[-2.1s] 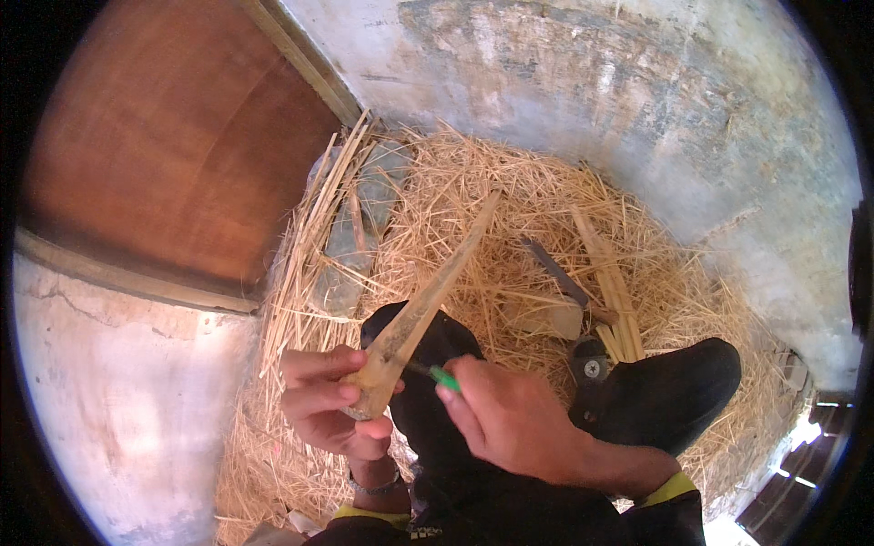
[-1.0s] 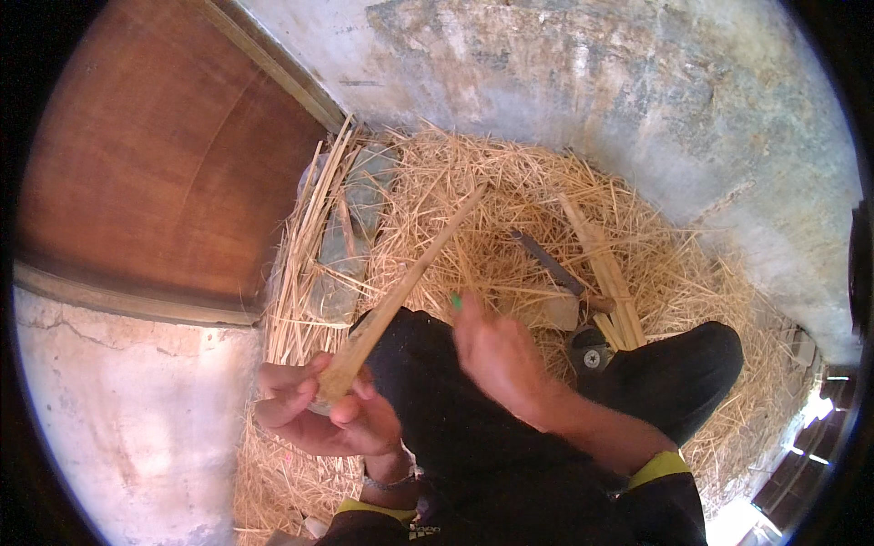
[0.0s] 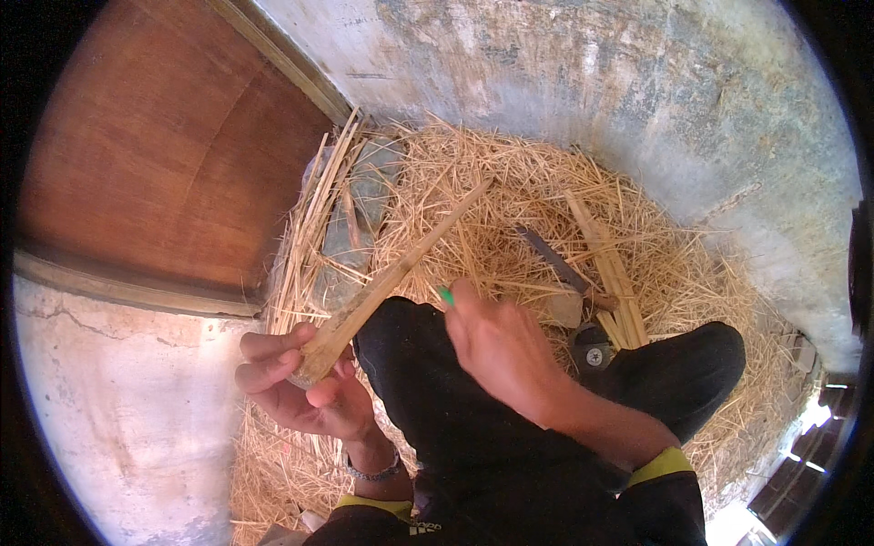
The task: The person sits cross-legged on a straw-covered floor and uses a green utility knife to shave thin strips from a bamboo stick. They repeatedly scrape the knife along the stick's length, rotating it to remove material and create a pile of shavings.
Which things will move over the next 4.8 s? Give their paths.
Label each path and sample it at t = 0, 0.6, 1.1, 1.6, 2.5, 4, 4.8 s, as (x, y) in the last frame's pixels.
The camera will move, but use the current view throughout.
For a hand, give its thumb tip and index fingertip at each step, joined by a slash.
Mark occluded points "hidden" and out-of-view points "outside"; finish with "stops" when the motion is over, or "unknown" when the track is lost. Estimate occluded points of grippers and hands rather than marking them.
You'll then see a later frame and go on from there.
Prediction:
long bamboo stick: (382, 287) (398, 279) (395, 282) (396, 319) (402, 301) (365, 280) (371, 280)
green-handled knife: (445, 295) (450, 289) (477, 270) (425, 387) (434, 331) (432, 269) (463, 244)
left hand: (325, 405)/(282, 352) (334, 405)/(288, 350) (316, 417)/(280, 364) outside/(207, 495) (344, 451)/(300, 391) (260, 410)/(255, 363) (263, 411)/(268, 370)
right hand: (451, 318)/(467, 315) (455, 311)/(468, 305) (480, 294)/(484, 284) (442, 411)/(455, 391) (438, 346)/(458, 339) (436, 283)/(448, 277) (457, 269)/(465, 261)

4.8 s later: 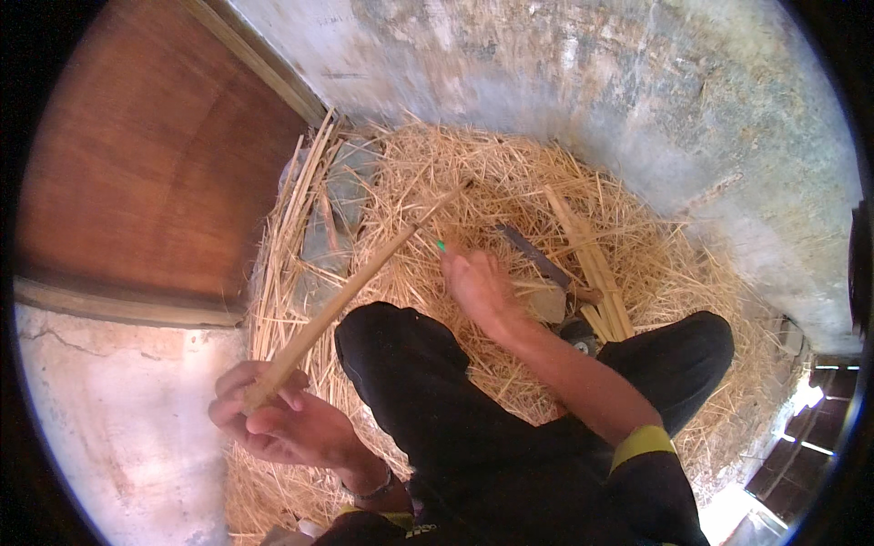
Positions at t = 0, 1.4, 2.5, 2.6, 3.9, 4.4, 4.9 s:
long bamboo stick: (350, 289) (369, 298) (362, 286) (362, 287) (335, 294) (329, 299) (334, 290)
green-handled knife: (441, 246) (409, 317) (421, 281) (419, 280) (360, 323) (389, 291) (394, 286)
left hand: (252, 430)/(253, 386) (295, 455)/(271, 395) (263, 432)/(239, 380) (264, 431)/(241, 379) (237, 407)/(248, 397) (248, 413)/(244, 390) (242, 412)/(239, 379)
right hand: (437, 271)/(444, 262) (417, 331)/(430, 322) (431, 283)/(441, 276) (428, 282)/(438, 276) (376, 341)/(397, 332) (396, 310)/(412, 303) (403, 305)/(417, 297)

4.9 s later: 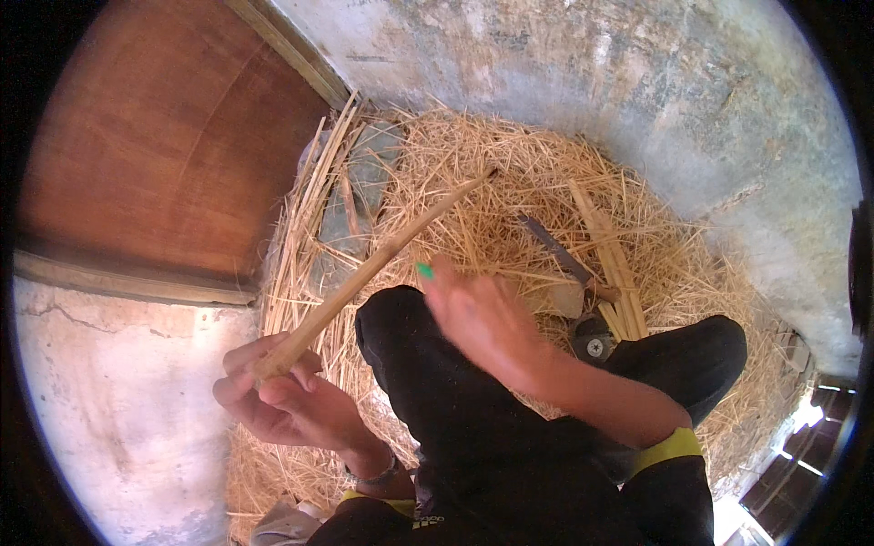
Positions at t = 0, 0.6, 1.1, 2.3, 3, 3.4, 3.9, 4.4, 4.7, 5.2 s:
long bamboo stick: (367, 270) (367, 268) (377, 264) (377, 272) (376, 276) (388, 277) (383, 262) (376, 265) stops
green-handled knife: (423, 270) (445, 249) (432, 248) (483, 219) (435, 281) (432, 281) (458, 243) (454, 240) (461, 234) (518, 229)
left hand: (261, 397)/(257, 361) (260, 391)/(256, 352) (253, 395)/(260, 350) (271, 414)/(263, 358) (272, 413)/(262, 346) (284, 421)/(272, 352) (251, 395)/(254, 335) (256, 395)/(256, 337) (250, 391)/(251, 335) (245, 394)/(251, 339)
right hand: (431, 290)/(445, 283) (451, 267)/(466, 263) (443, 262)/(457, 259) (482, 230)/(492, 231) (432, 303)/(452, 301) (440, 295)/(454, 284) (448, 260)/(460, 255) (461, 256)/(472, 257) (455, 251)/(465, 247) (515, 241)/(523, 235)

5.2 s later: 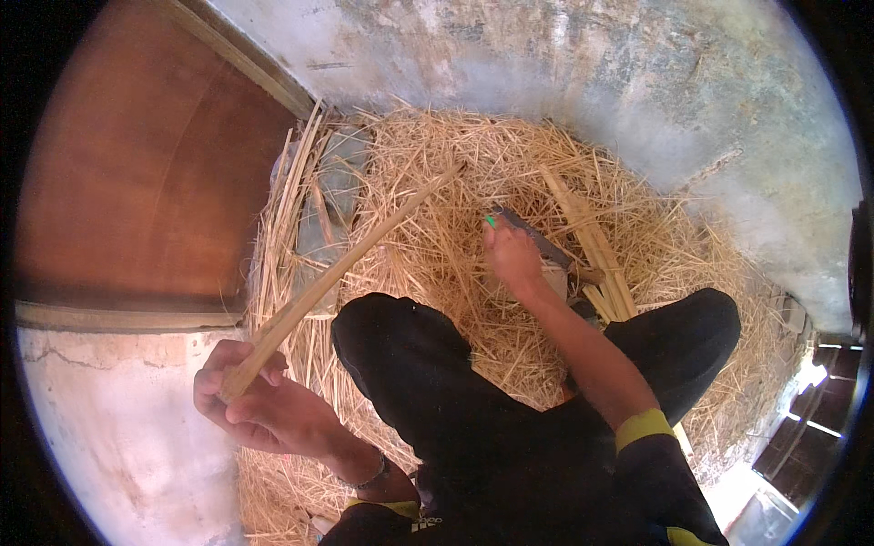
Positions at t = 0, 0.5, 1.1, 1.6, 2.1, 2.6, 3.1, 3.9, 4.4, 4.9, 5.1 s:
long bamboo stick: (332, 276) (325, 304) (300, 322) (307, 335) (334, 347) (348, 356) (355, 351) (351, 350) (360, 359) (367, 363) (354, 366)
green-handled knife: (490, 221) (445, 254) (456, 236) (379, 363) (415, 320) (388, 368) (431, 293) (431, 327) (398, 382) (385, 427) (438, 328)
left hand: (223, 420)/(225, 365) (177, 503)/(154, 447) (166, 501)/(158, 423) (186, 514)/(179, 446) (224, 532)/(215, 476) (249, 544)/(235, 486) (255, 542)/(232, 484) (262, 544)/(234, 482) outside/(244, 492) outside/(243, 506) outside/(217, 497)
right hand: (489, 234)/(497, 226) (442, 269)/(456, 269) (452, 262)/(460, 258) (382, 373)/(404, 359) (411, 351)/(435, 346) (408, 369)/(429, 352) (436, 314)/(454, 305) (434, 358)/(452, 348) (410, 412)/(439, 395) (413, 448)/(438, 432) (442, 347)/(463, 337)

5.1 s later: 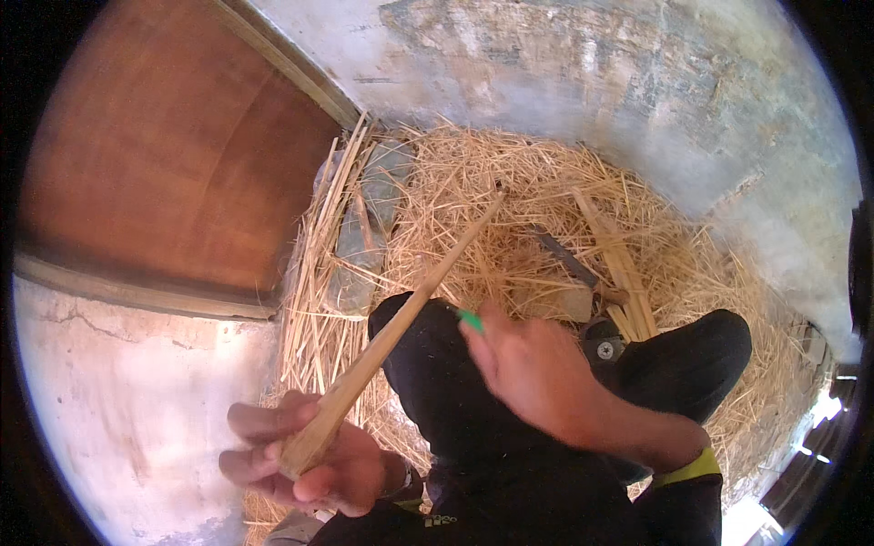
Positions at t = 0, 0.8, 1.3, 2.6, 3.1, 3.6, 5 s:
long bamboo stick: (396, 326) (402, 309) (410, 317) (396, 305) (402, 311) (416, 300) (423, 312)
green-handled knife: (468, 318) (463, 302) (448, 314) (461, 285) (407, 396) (437, 322) (435, 354)
left hand: (293, 483)/(247, 429) (273, 481)/(251, 423) (285, 501)/(270, 444) (236, 460)/(241, 412) (288, 505)/(277, 444) (289, 487)/(274, 417) (316, 513)/(291, 434)
right hand: (470, 335)/(490, 329) (465, 320)/(482, 316) (460, 339)/(475, 327) (465, 299)/(478, 300) (442, 386)/(451, 386) (450, 332)/(478, 349) (443, 363)/(465, 374)

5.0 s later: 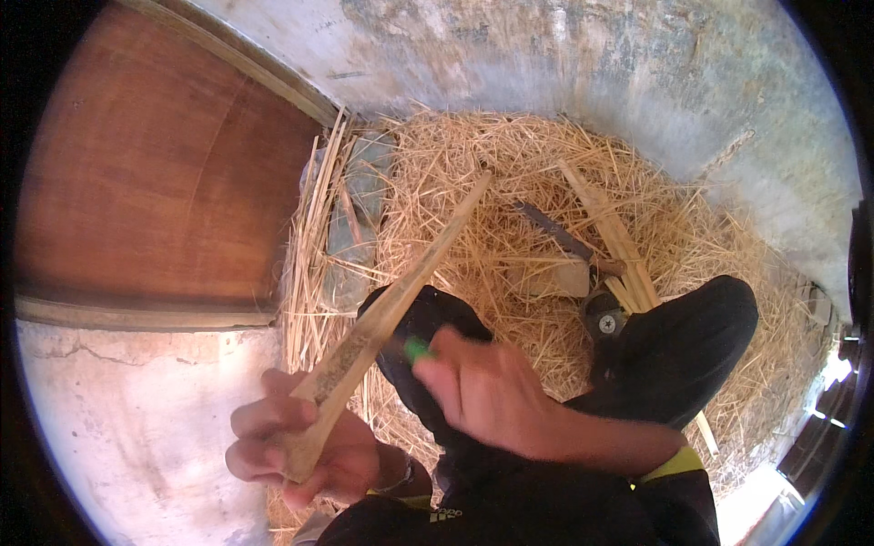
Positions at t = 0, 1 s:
long bamboo stick: (388, 310) (363, 310)
green-handled knife: (415, 349) (414, 304)
left hand: (302, 525)/(271, 448) (273, 471)/(244, 406)
right hand: (424, 359)/(450, 367) (423, 315)/(454, 328)

